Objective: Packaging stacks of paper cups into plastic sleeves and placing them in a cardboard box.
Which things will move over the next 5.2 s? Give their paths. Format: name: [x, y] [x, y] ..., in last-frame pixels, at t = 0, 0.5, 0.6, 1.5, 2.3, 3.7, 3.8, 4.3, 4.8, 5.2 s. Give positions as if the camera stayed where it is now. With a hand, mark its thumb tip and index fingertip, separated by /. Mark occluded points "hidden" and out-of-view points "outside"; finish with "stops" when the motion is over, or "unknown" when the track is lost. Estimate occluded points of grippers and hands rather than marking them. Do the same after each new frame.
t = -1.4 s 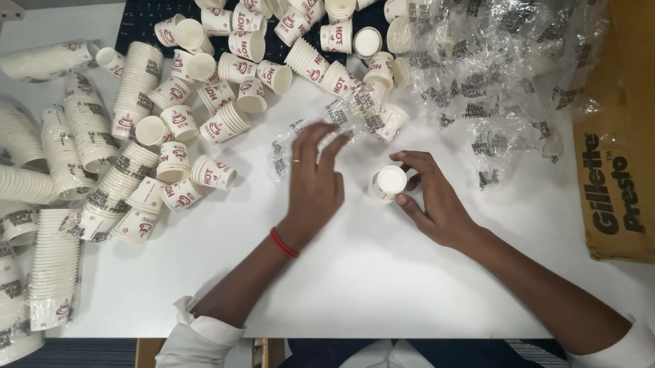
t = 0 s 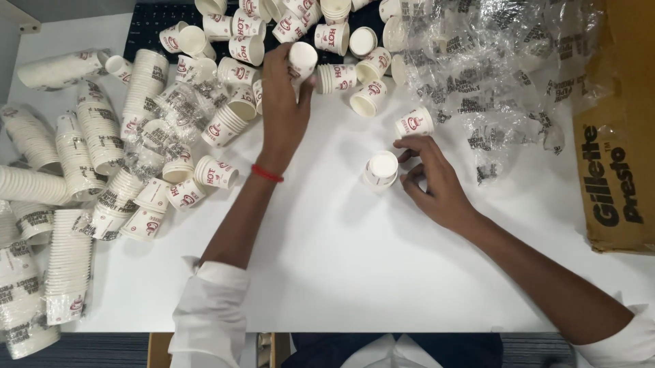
short stack of paper cups: [301, 61] [391, 165] [390, 165] hidden hidden hidden hidden hidden hidden hidden
short stack of paper cups: [337, 78] [337, 78] [337, 78] [391, 168] [386, 163] [386, 163] [386, 163] hidden hidden hidden
nested paper cups: [369, 97] [369, 97] [369, 97] [369, 97] [367, 68] [401, 92] [422, 90] [384, 160] [383, 165] [392, 160]
left hand: [311, 82]/[294, 46] [393, 184]/[377, 138] [361, 146]/[351, 108] [402, 191]/[384, 147] [366, 101]/[376, 52] [342, 133]/[348, 90] [352, 167]/[355, 114] [394, 203]/[371, 133] [389, 192]/[385, 148] [363, 187]/[372, 134]
right hand: [406, 177]/[396, 145] [415, 140]/[400, 111] [414, 135]/[408, 100] [424, 151]/[396, 123] [406, 90]/[401, 48] [412, 86]/[401, 67] [426, 92]/[420, 61] [382, 189]/[370, 142] [395, 118]/[400, 75] [434, 136]/[434, 106]

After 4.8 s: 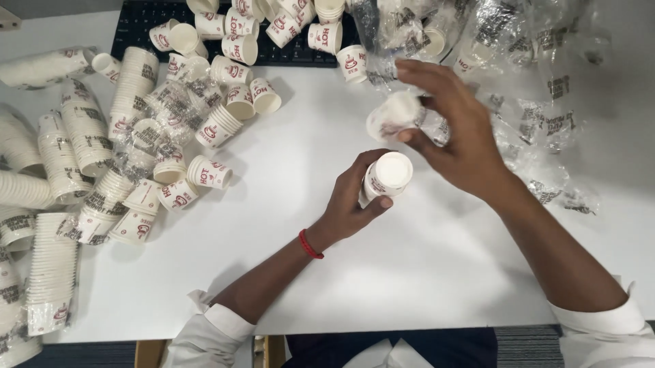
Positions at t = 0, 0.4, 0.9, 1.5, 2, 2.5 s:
clear printed plastic sleeve: hidden hidden [443, 114] [411, 234] [400, 243] [407, 255]
heap of empty plastic sleeves: [486, 72] [486, 72] [486, 72] [486, 72] [483, 58] [452, 73]
left hand: [394, 201]/[388, 155] [368, 197]/[375, 142] [348, 182]/[349, 140] [385, 268]/[402, 243] [356, 274]/[368, 249] [362, 278]/[371, 255]
right hand: [400, 127]/[407, 84] [437, 143]/[436, 113] [452, 133]/[447, 129] [448, 236]/[450, 217] [644, 31]/outside [519, 51]/[533, 35]

